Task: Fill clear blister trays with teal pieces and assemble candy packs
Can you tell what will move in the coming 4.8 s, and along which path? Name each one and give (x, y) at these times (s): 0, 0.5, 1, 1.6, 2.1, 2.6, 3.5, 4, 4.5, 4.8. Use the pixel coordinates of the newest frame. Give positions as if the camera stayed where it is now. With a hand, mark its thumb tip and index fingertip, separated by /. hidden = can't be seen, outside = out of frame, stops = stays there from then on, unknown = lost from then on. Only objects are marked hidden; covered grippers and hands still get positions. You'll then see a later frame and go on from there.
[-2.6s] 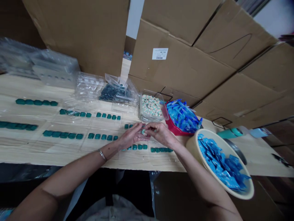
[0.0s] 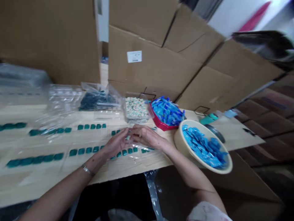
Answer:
clear blister tray: (138, 142) (140, 139) (155, 144) (155, 145) (144, 141) (140, 141) (135, 156) (134, 170) (150, 165) (161, 166)
shiny blue packet: hidden hidden (203, 126) (159, 144) (147, 141) (144, 141) (140, 162) (138, 175) (152, 170) (164, 172)
teal pen without cap: hidden hidden hidden hidden hidden hidden (129, 144) (127, 153) (146, 150) (156, 148)
small white and green piece: (128, 139) (130, 137) (144, 145) (147, 149) (134, 146) (130, 145) (120, 167) (117, 176) (134, 166) (146, 164)
left hand: (130, 130)/(135, 130) (133, 132)/(136, 129) (145, 139)/(146, 135) (145, 143)/(145, 139) (132, 139)/(133, 135) (129, 140)/(129, 136) (118, 158)/(123, 152) (116, 166)/(121, 159) (139, 156)/(139, 151) (150, 154)/(150, 152)
right hand: (134, 135)/(132, 135) (177, 112)/(175, 112) (201, 121)/(198, 120) (170, 138)/(171, 142) unknown

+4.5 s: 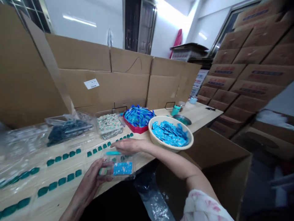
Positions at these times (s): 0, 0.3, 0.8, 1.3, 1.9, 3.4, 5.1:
clear blister tray: (119, 165) (129, 161) (134, 160) (133, 160) (128, 151) (135, 148) (110, 162)
shiny blue packet: (123, 168) (132, 165) (138, 164) (136, 163) (131, 156) (139, 152) (115, 164)
teal pen without cap: (113, 153) (122, 148) (128, 146) (127, 146) (127, 142) (172, 108) hidden
small white and green piece: (104, 171) (114, 165) (121, 163) (120, 161) (115, 155) (124, 154) (95, 169)
left hand: (106, 160)/(108, 158) (115, 155)/(118, 154) (121, 152)/(124, 153) (122, 151)/(124, 152) (117, 148)/(117, 147) (125, 147)/(125, 145) (94, 158)/(99, 156)
right hand: (121, 150)/(113, 148) (129, 148)/(121, 145) (134, 151)/(121, 143) (134, 150)/(121, 143) (140, 142)/(139, 143) (175, 108)/(175, 108) (128, 124)/(127, 126)

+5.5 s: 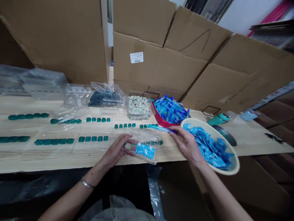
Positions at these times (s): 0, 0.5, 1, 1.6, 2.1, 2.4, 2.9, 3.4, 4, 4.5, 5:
clear blister tray: (142, 147) (139, 146) (135, 153) (11, 209) outside outside outside outside outside outside outside
shiny blue packet: (145, 151) (142, 150) (139, 157) (23, 208) outside outside outside outside outside outside outside
teal pen with blue cap: (160, 128) (141, 134) (137, 140) (4, 191) outside outside outside outside outside outside outside
clear blister lid with teal pieces: (14, 139) (14, 139) (14, 139) (14, 139) (14, 139) (6, 148) (23, 148) outside (2, 182) (56, 146) (70, 144)
small white and green piece: (128, 146) (125, 148) (119, 157) outside outside outside outside outside outside outside hidden
left hand: (129, 138)/(133, 136) (127, 140)/(129, 137) (121, 148)/(122, 142) outside outside outside outside outside outside outside outside
right hand: (173, 133)/(169, 128) (175, 135)/(171, 130) (172, 148)/(167, 144) (81, 155)/(76, 150) outside outside outside outside outside (5, 178)/(11, 164) (50, 161)/(53, 149)

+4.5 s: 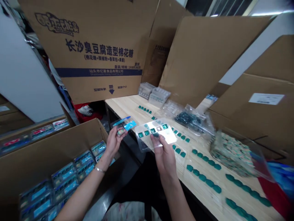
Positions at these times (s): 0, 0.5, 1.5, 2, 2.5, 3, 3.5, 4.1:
clear blister tray: (124, 126) (132, 118) stops
shiny blue packet: (130, 126) (135, 119) stops
teal pen with blue cap: (121, 121) (129, 115) (129, 115) (129, 115) (129, 115) (129, 115) (129, 115) hidden
clear blister lid with teal pieces: (155, 133) (160, 137) (140, 140) (143, 142) (145, 144) (148, 145) (135, 129) (132, 116)
left hand: (117, 128)/(119, 128) (123, 120)/(120, 119) (137, 131)/(146, 128) (140, 133)/(148, 132) unknown
right hand: (162, 137)/(162, 131) (173, 143)/(173, 137) (151, 141)/(149, 136) (149, 138)/(149, 133) (147, 142)/(142, 139) (148, 142)/(142, 142) (131, 132)/(133, 119) (140, 115)/(140, 114)

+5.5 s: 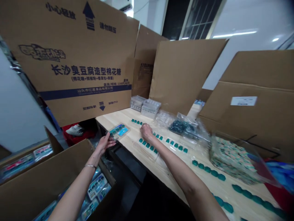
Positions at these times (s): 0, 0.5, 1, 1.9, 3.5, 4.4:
clear blister tray: hidden hidden (192, 124) (210, 146) (273, 211) (268, 210)
left hand: (111, 133)/(113, 137) (128, 135)/(126, 134) (163, 152)/(161, 154) (187, 143)/(189, 140) (238, 174)/(241, 181) (237, 175)/(240, 182)
right hand: (141, 128)/(141, 129) (189, 122)/(190, 122) (199, 122)/(199, 121) (245, 165)/(243, 162) (239, 158)/(237, 157) unknown

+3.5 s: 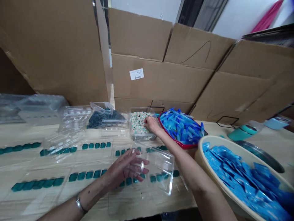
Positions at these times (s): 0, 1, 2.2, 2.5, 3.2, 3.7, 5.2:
clear blister tray: (155, 169) (153, 172) (151, 172) (151, 172) (152, 174) (151, 174) (149, 175)

